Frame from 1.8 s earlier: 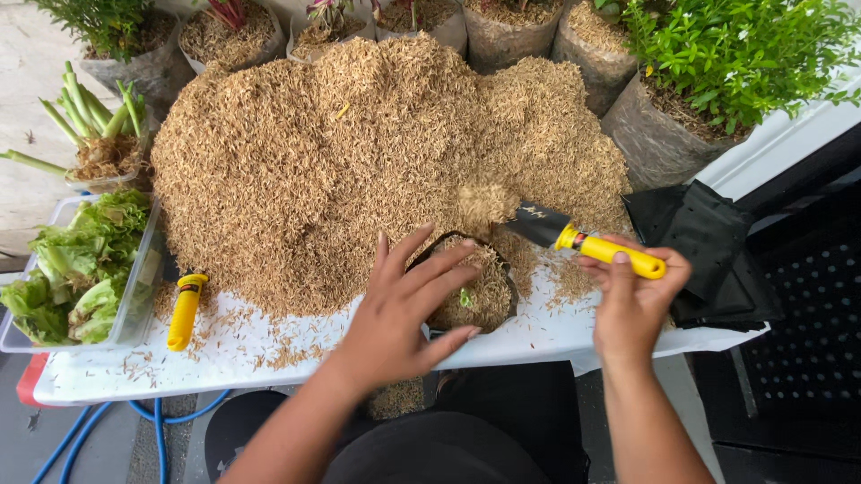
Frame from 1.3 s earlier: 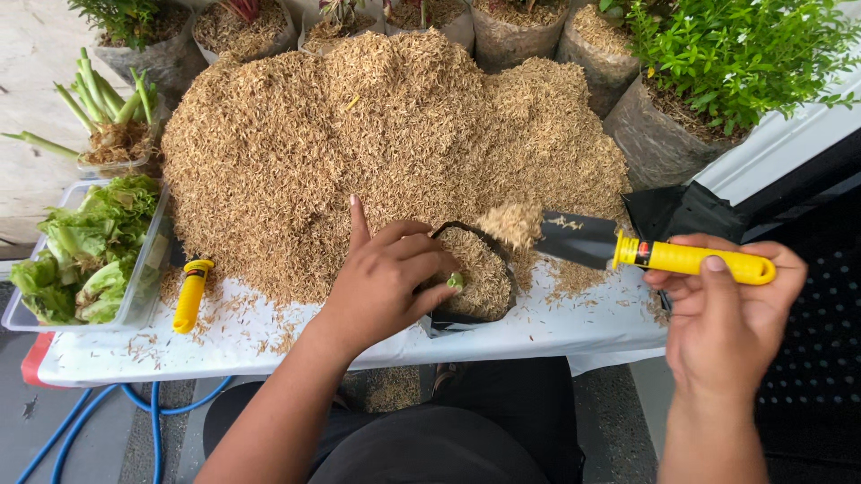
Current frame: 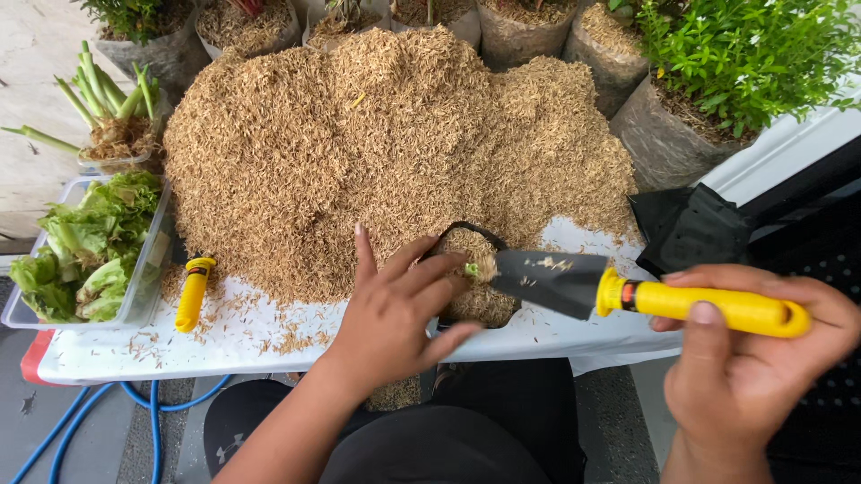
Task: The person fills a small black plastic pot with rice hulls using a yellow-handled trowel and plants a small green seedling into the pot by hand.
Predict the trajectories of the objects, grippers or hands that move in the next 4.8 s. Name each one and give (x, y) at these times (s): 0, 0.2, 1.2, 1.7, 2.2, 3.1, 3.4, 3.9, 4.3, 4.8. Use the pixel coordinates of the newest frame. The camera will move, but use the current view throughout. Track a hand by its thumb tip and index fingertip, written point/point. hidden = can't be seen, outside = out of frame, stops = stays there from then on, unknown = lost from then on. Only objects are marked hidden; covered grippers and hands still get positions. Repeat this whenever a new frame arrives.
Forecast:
yellow-handled trowel with black blade: (630, 294) (617, 292) (564, 269) (565, 244) (640, 258) (609, 313) (626, 311) (652, 292) (600, 286) (540, 241)
left hand: (481, 327)/(467, 289) (474, 326)/(457, 289) (480, 278)/(477, 270) (467, 277)/(470, 264) (461, 271)/(458, 262) (468, 271)/(468, 262) (462, 299)/(444, 281) (478, 334)/(472, 259) (467, 294)/(459, 266) (452, 297)/(455, 273)
right hand: (708, 297)/(774, 296) (687, 299)/(749, 301) (599, 283)/(627, 283) (609, 255)/(636, 252) (711, 264)/(757, 261) (688, 308)/(754, 307) (699, 317)/(773, 327) (739, 309)/(802, 320) (644, 303)/(681, 309) (575, 253)/(598, 249)

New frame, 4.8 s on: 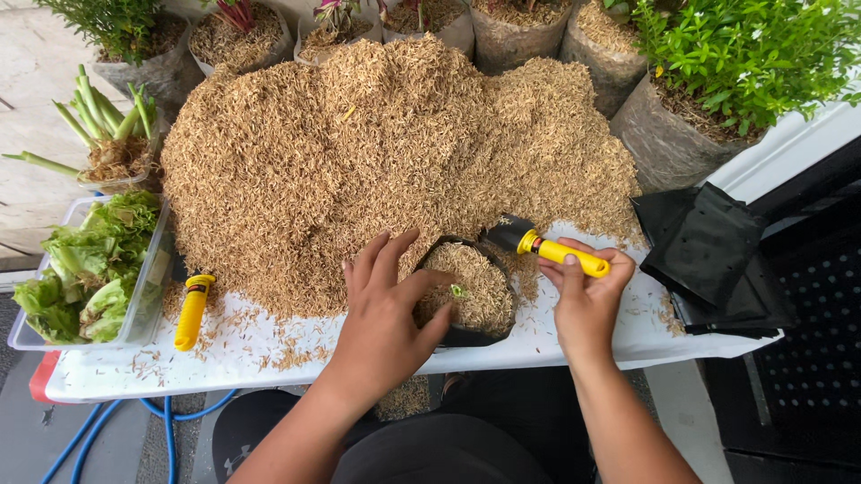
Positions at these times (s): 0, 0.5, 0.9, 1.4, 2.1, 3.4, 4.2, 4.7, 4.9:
yellow-handled trowel with black blade: (538, 246) (612, 255) (647, 284) (654, 321) (595, 277) (613, 254) (635, 306) (619, 303) (644, 287)
left hand: (447, 309)/(449, 284) (463, 353)/(445, 324) (456, 348)/(443, 342) (466, 357)/(458, 336) (491, 358)/(482, 313) (461, 335)/(430, 266) (463, 359)/(448, 322) (453, 340)/(426, 312) (466, 345)/(455, 305)
right hand: (575, 257)/(599, 253) (670, 263)/(709, 262) (735, 275)/(781, 273) (750, 310)/(823, 315) (641, 295)/(676, 297) (687, 254)/(728, 244) (727, 293)/(784, 289) (705, 320)/(771, 318) (733, 305)/(791, 319)

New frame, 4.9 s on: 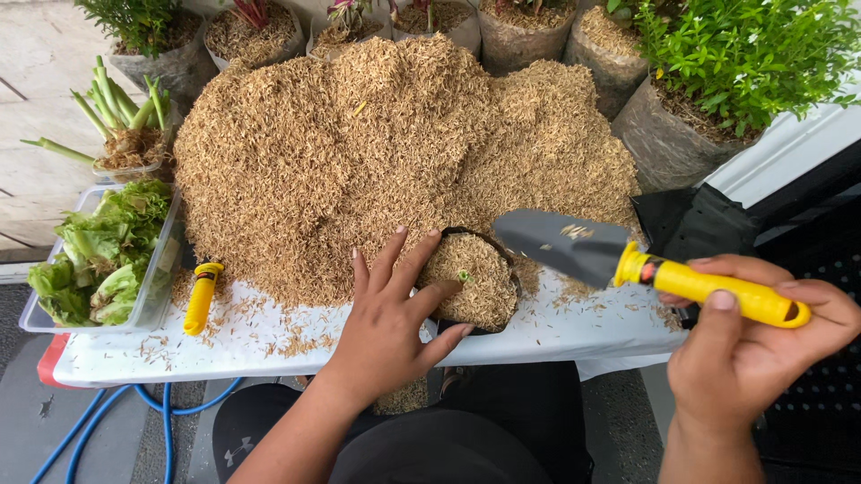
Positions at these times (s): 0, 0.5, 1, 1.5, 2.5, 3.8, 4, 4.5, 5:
yellow-handled trowel with black blade: (643, 269) (565, 250) (572, 234) (658, 278) (669, 282) (631, 167) (637, 195) (610, 276) (571, 219)
small black plastic pot with seedling: (467, 281) (467, 281) (467, 281) (467, 281) (467, 281) (457, 295) (456, 295) (460, 289) (464, 290)
left hand: (470, 328)/(460, 290) (478, 326)/(465, 264) (458, 319)/(444, 293) (445, 326)/(440, 318) (462, 341)/(432, 278) (461, 351)/(400, 271) (461, 351)/(396, 274) (467, 345)/(403, 269) (466, 349)/(406, 270)
right hand: (726, 285)/(781, 296) (602, 270)/(626, 270) (619, 244)/(646, 246) (750, 272)/(793, 266) (738, 321)/(793, 333) (643, 209)/(657, 209) (646, 234)/(665, 231) (617, 322)/(643, 310) (573, 246)/(583, 243)

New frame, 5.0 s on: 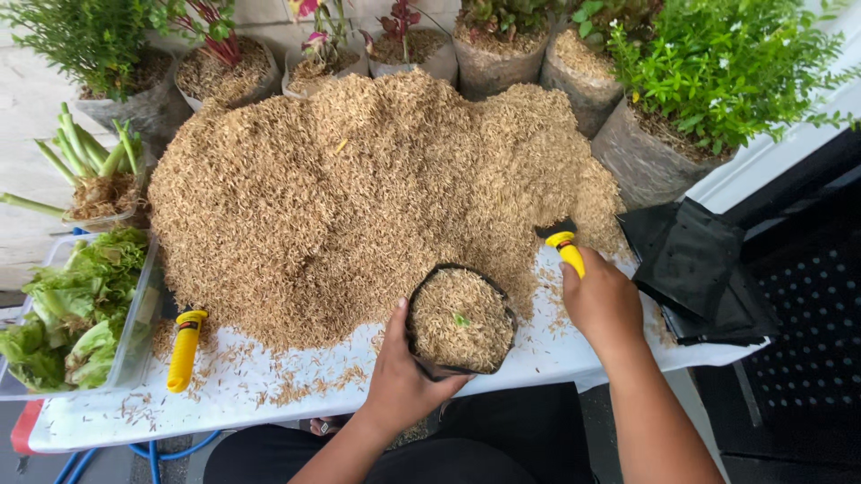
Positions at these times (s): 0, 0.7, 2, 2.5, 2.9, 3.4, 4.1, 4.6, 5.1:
yellow-handled trowel with black blade: (562, 241) (545, 206) (625, 202) (602, 183) (659, 204) (622, 221) (620, 311) (600, 249) (565, 232)
right hand: (566, 269)/(576, 264) (564, 233)/(567, 214) (643, 249)/(647, 208) (614, 216)/(608, 190) (683, 245)/(673, 209) (655, 259)/(636, 228) (622, 355)/(640, 335) (592, 279)/(614, 259) (557, 261)/(578, 236)

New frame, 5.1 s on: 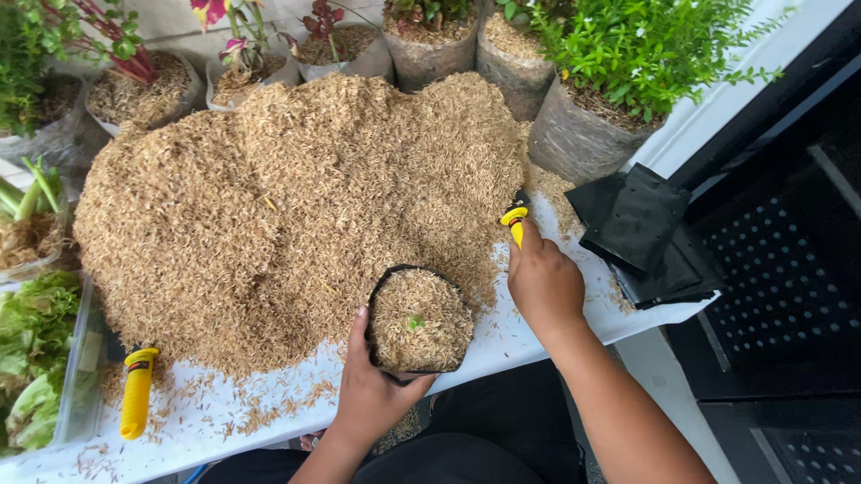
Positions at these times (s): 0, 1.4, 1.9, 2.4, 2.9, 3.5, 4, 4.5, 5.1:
yellow-handled trowel with black blade: (515, 218) (418, 154) (329, 134) (281, 116) (536, 216) (563, 260) (525, 202) (499, 191) (451, 155)
right hand: (512, 247)/(528, 220) (438, 175)/(441, 151) (349, 156)/(346, 129) (329, 145)/(299, 120) (549, 253)/(553, 222) (564, 296)/(578, 277) (523, 237)/(534, 208) (504, 220)/(511, 192) (472, 185)/(468, 154)

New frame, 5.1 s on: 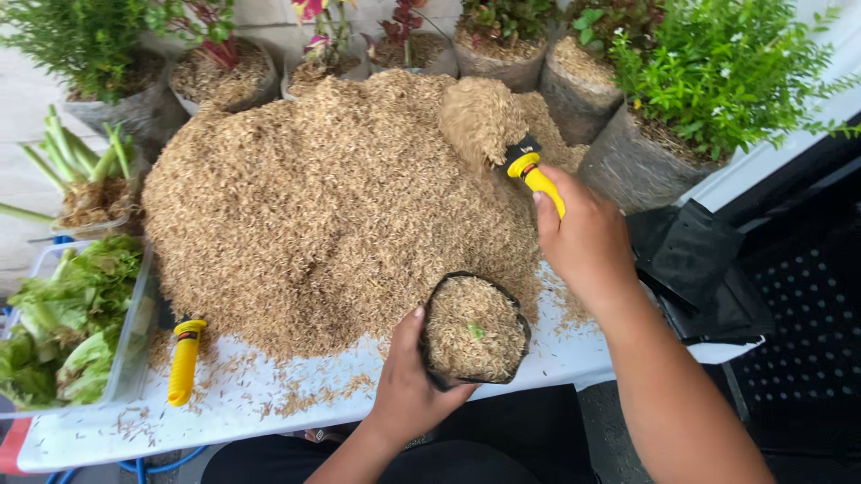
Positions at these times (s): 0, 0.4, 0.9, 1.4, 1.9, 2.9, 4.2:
yellow-handled trowel with black blade: (525, 167) (451, 122) (491, 126) (625, 281) (561, 275) (517, 175) (596, 157)
right hand: (542, 198)/(541, 168) (466, 162)/(463, 127) (537, 178)/(501, 144) (625, 325)/(636, 298) (554, 313)/(568, 285) (530, 204)/(532, 178) (636, 209)/(638, 172)

